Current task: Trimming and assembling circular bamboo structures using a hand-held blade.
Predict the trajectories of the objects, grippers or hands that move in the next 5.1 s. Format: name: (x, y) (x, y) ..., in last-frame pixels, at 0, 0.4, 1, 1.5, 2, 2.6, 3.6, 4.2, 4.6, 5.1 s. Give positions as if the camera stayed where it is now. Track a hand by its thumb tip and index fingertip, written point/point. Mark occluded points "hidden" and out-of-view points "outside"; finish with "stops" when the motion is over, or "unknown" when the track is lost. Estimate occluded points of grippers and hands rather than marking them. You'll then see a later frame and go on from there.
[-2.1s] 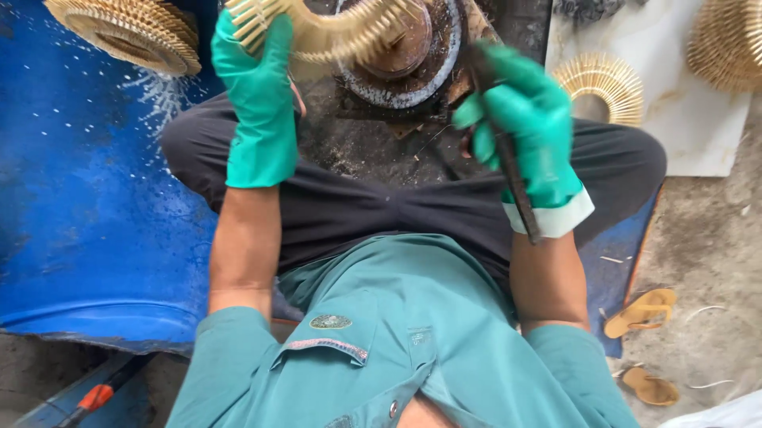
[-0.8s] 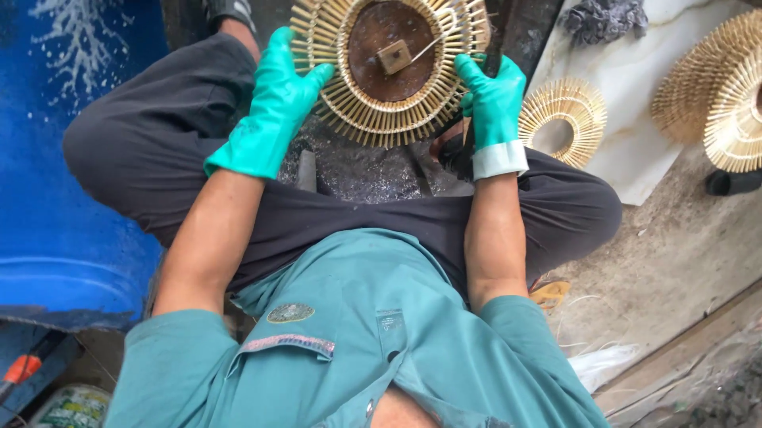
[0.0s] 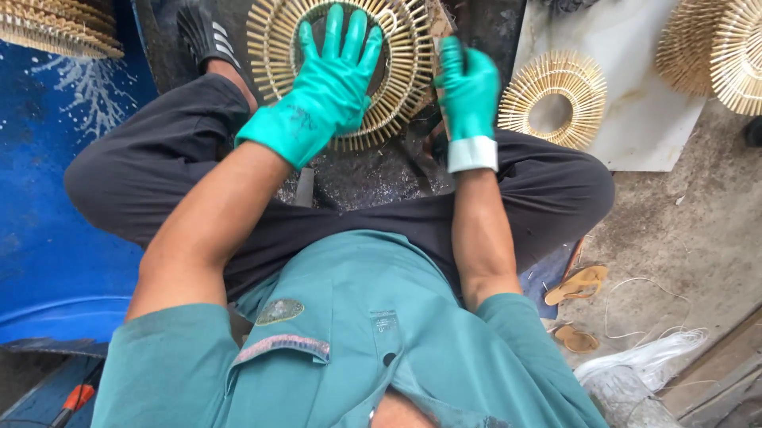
woven bamboo spoke ring: (341, 57) (346, 54) (347, 46) (350, 48) (348, 42) (357, 48) (361, 49) (358, 56) stops
long dark metal blade: (506, 99) (537, 122) (453, 162) (455, 157) (452, 162) (446, 175) (449, 170) stops
brown wooden disc with square peg: (371, 69) (374, 61) (376, 58) (381, 60) (379, 43) (380, 53) stops
left hand: (369, 103)/(375, 27) (362, 96)/(377, 26) (363, 89)/(363, 15) (361, 90)/(371, 23) (348, 93)/(375, 37) (362, 83)/(369, 26) (372, 88)/(372, 28) (370, 91)/(375, 43) (364, 92)/(375, 47) (372, 90)/(361, 21)
right hand: (447, 46)/(444, 54) (545, 101)/(549, 73) (456, 143)/(452, 124) (461, 139)/(459, 120) (457, 145)/(453, 131) (453, 153)/(450, 140) (453, 149)/(448, 136) (457, 146)/(454, 130) (451, 144)/(442, 141) (452, 144)/(447, 132)

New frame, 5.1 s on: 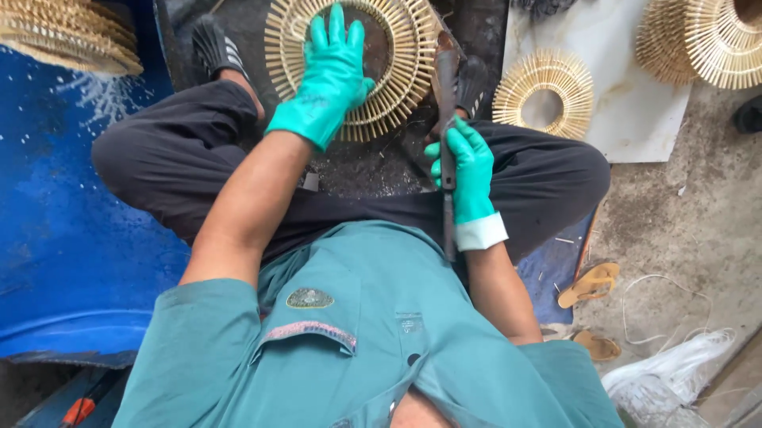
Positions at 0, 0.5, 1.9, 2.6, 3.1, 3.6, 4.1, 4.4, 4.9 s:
woven bamboo spoke ring: (351, 51) (348, 51) (343, 71) (360, 77) (359, 74) (353, 64) (349, 68) (351, 70) (351, 61)
brown wooden disc with square peg: (374, 50) (368, 52) (344, 79) (354, 80) (358, 79) (347, 60) (347, 65) (346, 70) (348, 62)
left hand: (370, 86)/(355, 19) (361, 92)/(364, 36) (329, 52)/(312, 23) (333, 51)/(324, 31) (347, 34)/(327, 40) (300, 31)/(297, 8) (334, 36)/(331, 14) (333, 35)/(329, 19) (322, 30)/(322, 7)
right hand: (451, 130)/(446, 120) (448, 134)/(442, 123) (373, 47)/(400, 59) (390, 19)/(414, 37) (358, 27)/(390, 36) (455, 8)/(453, 36) (398, 64)/(404, 82) (399, 54)/(408, 75) (369, 12)/(398, 3)

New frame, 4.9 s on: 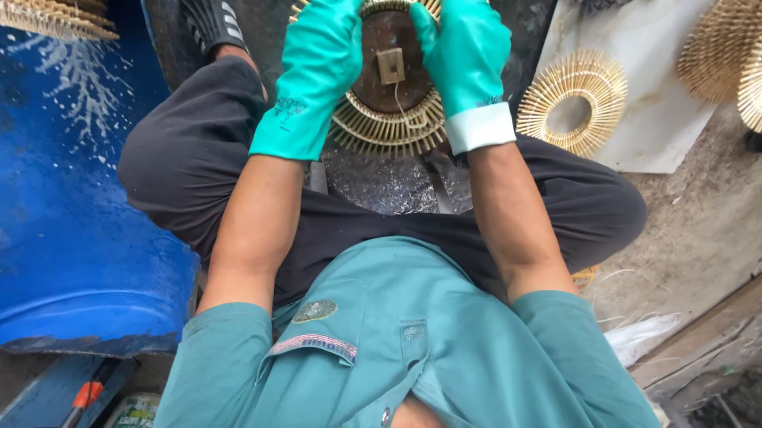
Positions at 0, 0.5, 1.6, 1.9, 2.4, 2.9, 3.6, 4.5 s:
woven bamboo spoke ring: (386, 59) (389, 53) (396, 28) outside (387, 39) (395, 40) (395, 37) (424, 36)
brown wooden disc with square peg: (389, 65) (394, 60) (401, 53) (401, 53) (401, 53) (401, 53) (427, 58) (445, 54)
left hand: (358, 19)/outside (363, 16)/(361, 3) (393, 125)/(427, 99) (363, 22)/outside (279, 30)/outside (308, 44)/(305, 20) (394, 101)/(441, 5) (416, 48)/(411, 6)
right hand: (416, 8)/(449, 4) outside (525, 83)/(515, 91) (541, 90)/(531, 94) (492, 77)/(474, 72) (469, 64)/(464, 64) (464, 60)/(460, 70) (540, 65)/(527, 47)

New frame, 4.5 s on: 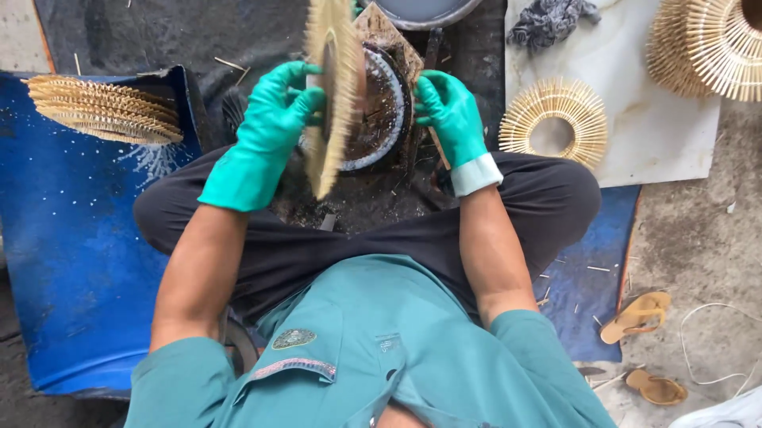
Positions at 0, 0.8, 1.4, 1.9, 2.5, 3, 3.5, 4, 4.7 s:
woven bamboo spoke ring: (331, 89) (336, 108) (332, 109) (339, 104) (352, 94) (357, 92) (353, 92) (355, 96) (360, 108)
brown wooden disc with square peg: (330, 89) (332, 109) (329, 109) (338, 109) (352, 98) (357, 97) (355, 99) (358, 104) (364, 115)
left hand: (325, 97)/(317, 74) (276, 115)/(276, 126) (268, 105)/(254, 103) (283, 122)/(277, 123) (332, 45)/(321, 42) (334, 41)/(324, 40) (329, 40)/(317, 35) (330, 46)/(318, 36) (285, 98)/(280, 94)
right hand: (423, 82)/(420, 77) (411, 72)/(406, 66) (415, 101)/(408, 119) (402, 76)/(409, 86) (347, 41)/(364, 36) (343, 39)/(364, 32) (343, 47)/(366, 39) (341, 44)/(365, 40) (425, 73)/(443, 80)

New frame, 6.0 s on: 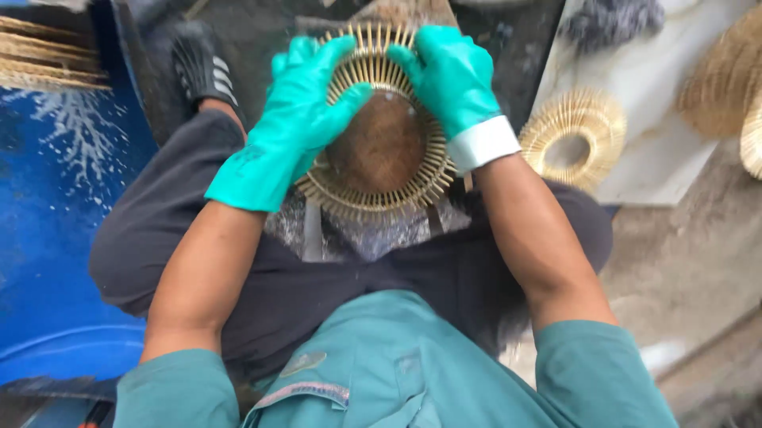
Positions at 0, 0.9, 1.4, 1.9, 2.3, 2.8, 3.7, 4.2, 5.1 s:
woven bamboo spoke ring: (374, 124) (387, 101) (380, 99) (394, 91) (388, 98) (386, 84) (381, 79) (385, 79) (375, 84)
brown wooden disc with square peg: (376, 140) (385, 116) (381, 113) (389, 95) (386, 105) (383, 88) (378, 83) (385, 82) (375, 85)
left hand: (366, 100)/(346, 42) (353, 91)/(321, 7) (354, 111)/(331, 19) (350, 58)/outside (374, 112)/outside (354, 83)/outside (349, 52)/outside (365, 92)/outside (364, 90)/outside
right hand: (399, 47)/(430, 50) (451, 38)/(474, 47) (411, 29)/(438, 43) (479, 16)/(492, 20) (427, 31)/(461, 37) (447, 15)/(474, 15) (453, 22)/(469, 23) (425, 15)/(447, 23) (435, 15)/(450, 20)

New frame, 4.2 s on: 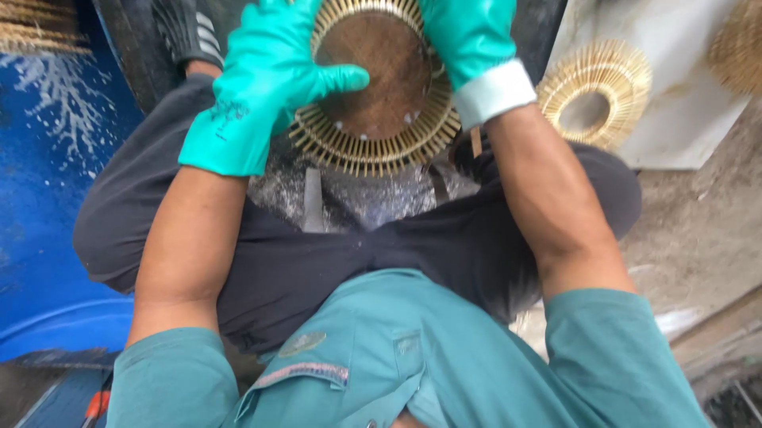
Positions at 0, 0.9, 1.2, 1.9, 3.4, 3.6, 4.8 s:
woven bamboo spoke ring: (371, 74) (361, 81) (357, 89) (362, 85) (383, 53) stops
brown wooden disc with square peg: (371, 76) (361, 81) (353, 91) (362, 86) (383, 52) stops
thick wooden stick: hidden hidden hidden hidden (521, 114) (524, 111) outside
left hand: (352, 89)/outside (350, 87)/outside (327, 82)/outside (346, 88)/outside (374, 102)/(345, 62) (372, 97)/(343, 56) outside

